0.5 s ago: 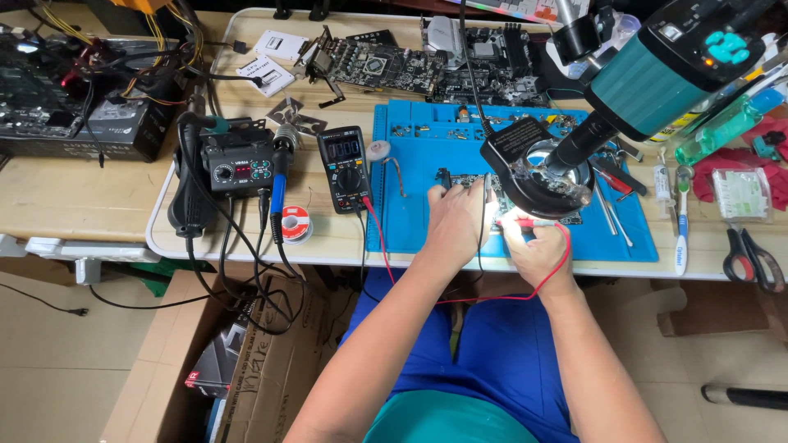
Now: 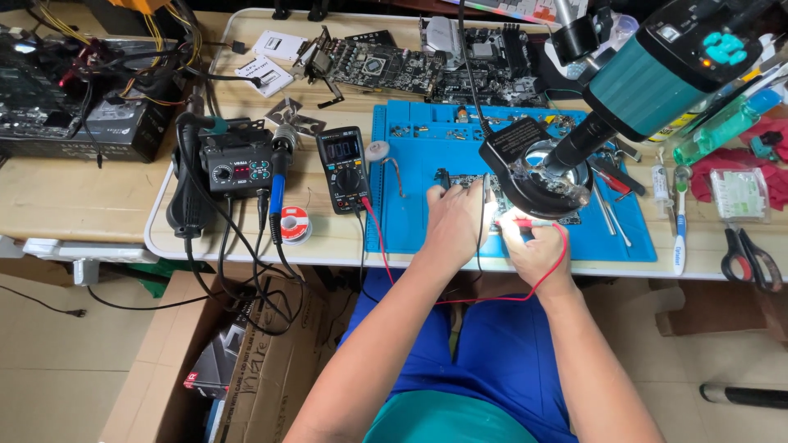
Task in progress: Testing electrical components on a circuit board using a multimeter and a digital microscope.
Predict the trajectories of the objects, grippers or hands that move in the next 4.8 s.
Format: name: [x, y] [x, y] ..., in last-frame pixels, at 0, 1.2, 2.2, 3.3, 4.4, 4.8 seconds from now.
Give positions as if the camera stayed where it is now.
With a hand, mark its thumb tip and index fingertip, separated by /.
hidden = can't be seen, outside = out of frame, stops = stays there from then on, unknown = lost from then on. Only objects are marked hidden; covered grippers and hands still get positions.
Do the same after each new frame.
small dark circuit board: [499, 201] [499, 201] [505, 205] [508, 210] [503, 207] [516, 220]
red multimeter probe: [527, 223] [527, 224] [535, 231] [562, 234] [537, 248] [569, 244]
black multimeter probe: [485, 192] [474, 208] [458, 207] [456, 220] [430, 206] [422, 203]
left hand: [481, 209]/[483, 199] [488, 214]/[481, 211] [466, 196]/[442, 166] [465, 201]/[452, 163] [452, 187]/[437, 162] [454, 187]/[447, 171]
right hand: [504, 221]/[510, 235] [508, 220]/[512, 235] [522, 211]/[512, 216] [562, 223]/[559, 218] [504, 230]/[520, 210] [550, 247]/[547, 240]

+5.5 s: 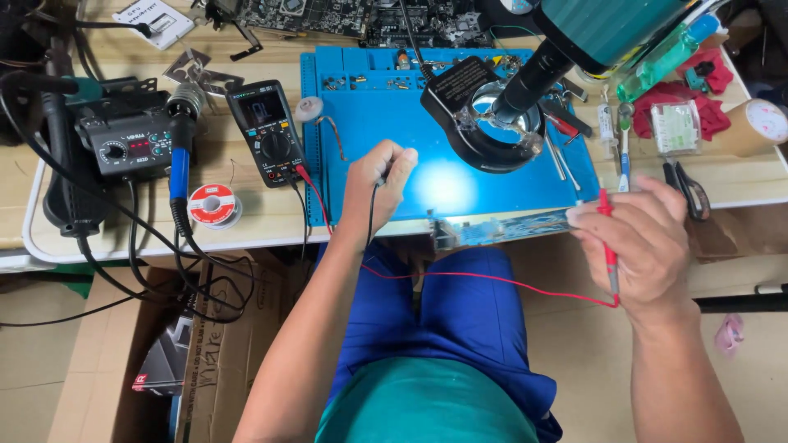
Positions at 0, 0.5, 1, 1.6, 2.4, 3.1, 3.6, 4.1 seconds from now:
small dark circuit board: [511, 228] [584, 161] [586, 139] [586, 151] stops
graphics card with metal bracket: [299, 12] [299, 12] [299, 12] [299, 12] outside outside [398, 68] [470, 187]
red multimeter probe: [607, 221] [637, 192] [613, 173] [515, 96] outside [378, 1] [473, 114] [569, 227]
black multimeter probe: [384, 172] [387, 171] [393, 176] [363, 183] [353, 182] [351, 186] [348, 188] [318, 204]
left hand: [413, 154]/[398, 179] [411, 154]/[405, 173] [416, 160]/[411, 175] [373, 144]/[390, 133] [357, 131]/[383, 125] [360, 133]/[384, 126] [399, 171]/[390, 169] [335, 196]/[359, 191]
right hand: [578, 222]/[574, 223] [632, 174]/[618, 176] [605, 155]/[595, 168] [543, 84]/[529, 87] [356, 6]/[360, 19] [344, 8]/[373, 13] [486, 110]/[496, 123] [540, 230]/[533, 220]

